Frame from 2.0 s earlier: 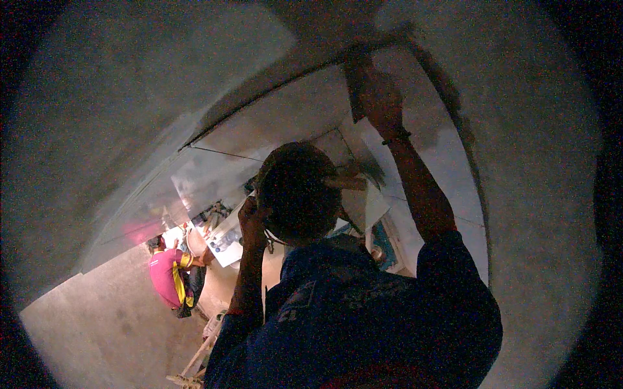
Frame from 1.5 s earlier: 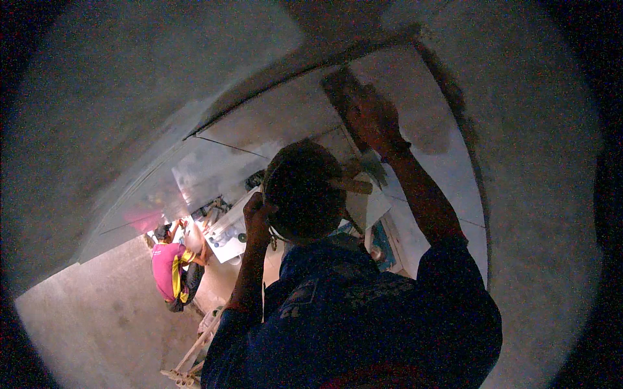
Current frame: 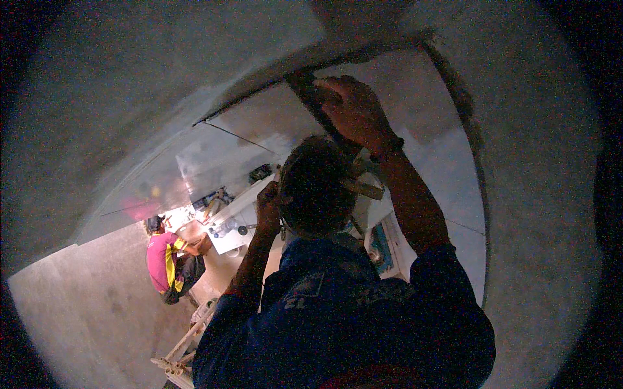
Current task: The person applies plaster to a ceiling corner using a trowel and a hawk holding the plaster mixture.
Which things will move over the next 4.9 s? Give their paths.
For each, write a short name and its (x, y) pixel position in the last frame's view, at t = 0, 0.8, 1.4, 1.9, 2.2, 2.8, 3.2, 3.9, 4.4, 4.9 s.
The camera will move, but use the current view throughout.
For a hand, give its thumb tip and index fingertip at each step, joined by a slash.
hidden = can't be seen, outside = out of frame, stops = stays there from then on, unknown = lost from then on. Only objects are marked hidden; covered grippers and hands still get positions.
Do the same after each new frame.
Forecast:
rectangular plastering trowel: (319, 107) (337, 89) (347, 94) (382, 92) (340, 98) (385, 83) (402, 100) (379, 63) (275, 102) (353, 103)
dark round plaster bucket: (317, 188) (303, 192) (303, 192) (289, 190) (288, 190) (290, 192) (294, 189) (292, 190) (297, 192) (292, 194)
left hand: (290, 197)/(284, 193) (275, 203)/(270, 201) (274, 201)/(267, 200) (259, 203)/(256, 200) (258, 201)/(254, 198) (261, 204)/(256, 203) (264, 201)/(261, 196) (264, 201)/(260, 198) (268, 198)/(264, 195) (265, 205)/(261, 200)
right hand: (327, 104)/(324, 81) (338, 100)/(341, 73) (346, 98)/(346, 69) (378, 87)/(380, 72) (344, 86)/(341, 75) (380, 77)/(382, 60) (404, 86)/(403, 71) (384, 58)/(387, 44) (298, 84)/(292, 82) (381, 101)/(372, 88)

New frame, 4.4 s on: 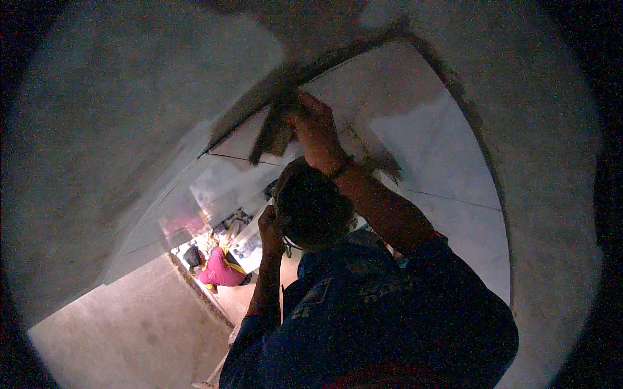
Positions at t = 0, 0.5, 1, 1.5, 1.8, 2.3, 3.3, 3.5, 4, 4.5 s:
rectangular plastering trowel: (275, 126) (352, 110) (324, 108) (342, 111) (353, 111) (400, 85) (357, 80) (336, 82) (333, 121) (327, 98)
right hand: (294, 104)/(288, 102) (379, 102)/(368, 91) (327, 116)/(318, 85) (337, 102)/(330, 81) (344, 107)/(338, 88) (414, 88)/(414, 73) (379, 67)/(364, 63) (346, 74)/(338, 67) (342, 110)/(332, 104) (332, 97)/(332, 77)

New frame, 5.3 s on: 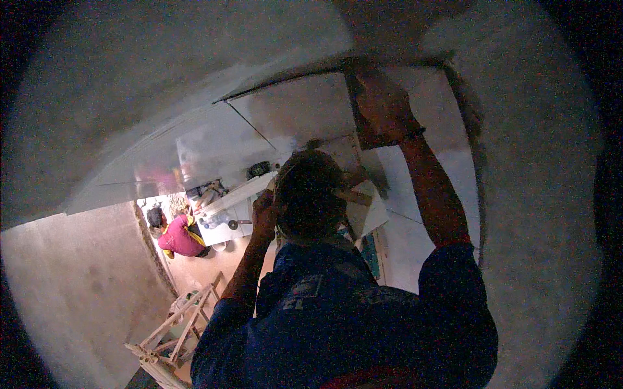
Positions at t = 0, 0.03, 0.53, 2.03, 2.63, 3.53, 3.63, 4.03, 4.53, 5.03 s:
rectangular plastering trowel: (370, 105) (371, 105) (359, 90) (420, 112) (372, 137) (351, 111) (343, 112) (382, 193) (326, 189) (311, 180)
left hand: (284, 205)/(280, 202) (284, 204)/(281, 201) (288, 203)/(283, 202) (283, 214)/(276, 211) (283, 217)/(280, 213) (284, 206)/(280, 202) (281, 206)/(277, 202) (272, 209)/(270, 201) (273, 211)/(270, 196) (283, 209)/(273, 205)
right hand: (363, 97)/(359, 76) (363, 97)/(358, 75) (375, 92)/(345, 82) (417, 102)/(422, 83) (392, 129)/(378, 116) (346, 109)/(351, 85) (338, 111)/(340, 86) (375, 174)/(367, 165) (327, 183)/(323, 167) (303, 183)/(301, 172)

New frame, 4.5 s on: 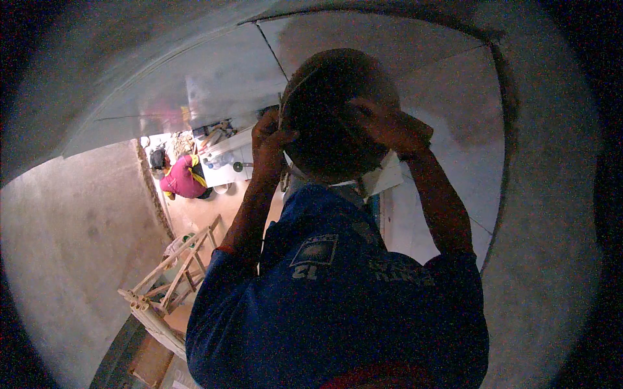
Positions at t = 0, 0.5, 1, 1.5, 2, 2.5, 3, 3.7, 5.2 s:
rectangular plastering trowel: (355, 124) (334, 119) (345, 129) (356, 123) (381, 104) (380, 48) (369, 32) (381, 40) (357, 28)
dark round plaster bucket: (340, 117) (341, 124) (351, 114) (346, 115) (315, 94) (305, 123) (298, 128) (301, 134) (306, 142)
left hand: (295, 137)/(293, 120) (305, 138)/(295, 132) (321, 121)/(315, 113) (319, 111)/(314, 100) (280, 102)/(277, 96) (269, 131)/(266, 126) (261, 141)/(258, 137) (267, 145)/(262, 141) (277, 153)/(273, 149)
right hand: (357, 118)/(354, 101) (325, 121)/(324, 109) (337, 128)/(333, 119) (352, 105)/(347, 97) (380, 105)/(375, 94) (396, 49)/(399, 36) (371, 44)/(375, 21) (378, 46)/(388, 23) (374, 36)/(351, 22)

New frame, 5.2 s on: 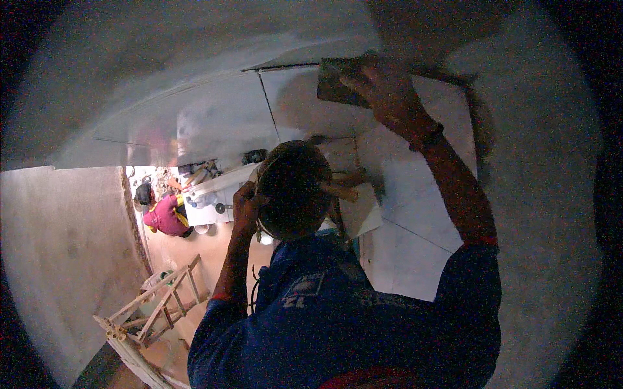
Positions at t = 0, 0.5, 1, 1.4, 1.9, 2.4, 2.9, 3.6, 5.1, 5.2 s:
rectangular plastering trowel: (352, 82) (413, 78) (423, 116) (394, 113) (321, 81) (335, 91) (368, 122) (292, 112) (391, 104) (413, 101)
dark round plaster bucket: (294, 190) (304, 181) (306, 175) (304, 177) (280, 189) (284, 190) (296, 191) (291, 198) (291, 201) (300, 196)
left hand: (266, 199)/(262, 194) (274, 191)/(269, 185) (276, 184)/(272, 178) (272, 187)/(267, 182) (253, 201)/(248, 197) (256, 201)/(254, 195) (269, 199)/(266, 193) (263, 207)/(259, 202) (261, 211)/(257, 207) (269, 206)/(264, 201)
right hand: (367, 90)/(347, 76) (425, 82)/(412, 67) (445, 104)/(437, 93) (414, 118)/(402, 107) (318, 92)/(325, 70) (331, 98)/(338, 74) (374, 109)/(376, 95) (303, 98)/(302, 93) (396, 100)/(391, 88) (424, 104)/(419, 92)

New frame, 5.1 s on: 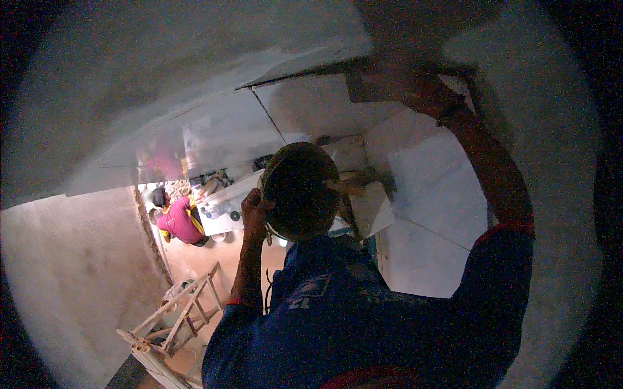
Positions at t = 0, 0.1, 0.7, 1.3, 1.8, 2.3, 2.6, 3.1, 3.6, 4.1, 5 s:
rectangular plastering trowel: (382, 83) (403, 77) (468, 87) (425, 93) (311, 98) (357, 115) (324, 79) (327, 97) (332, 98) (323, 74) (454, 135)
dark round plaster bucket: (300, 192) (308, 186) (319, 188) (317, 186) (315, 190) (306, 185) (297, 181) (296, 185) (297, 187) (297, 182) (306, 187)
left hand: (271, 204)/(267, 201) (278, 198)/(274, 195) (283, 198)/(277, 194) (282, 195)/(279, 190) (286, 196)/(284, 189) (280, 193)/(274, 192) (269, 194)/(263, 193) (267, 197)/(263, 196) (270, 198)/(267, 193) (270, 191)/(264, 190) (272, 192)/(266, 190)
right hand: (386, 78)/(380, 67) (414, 77)/(408, 67) (458, 98)/(456, 87) (430, 84)/(433, 77) (322, 94)/(323, 80) (366, 109)/(358, 94) (324, 89)/(335, 68) (327, 105)/(333, 76) (325, 95)/(326, 73) (337, 81)/(316, 70) (465, 124)/(465, 108)

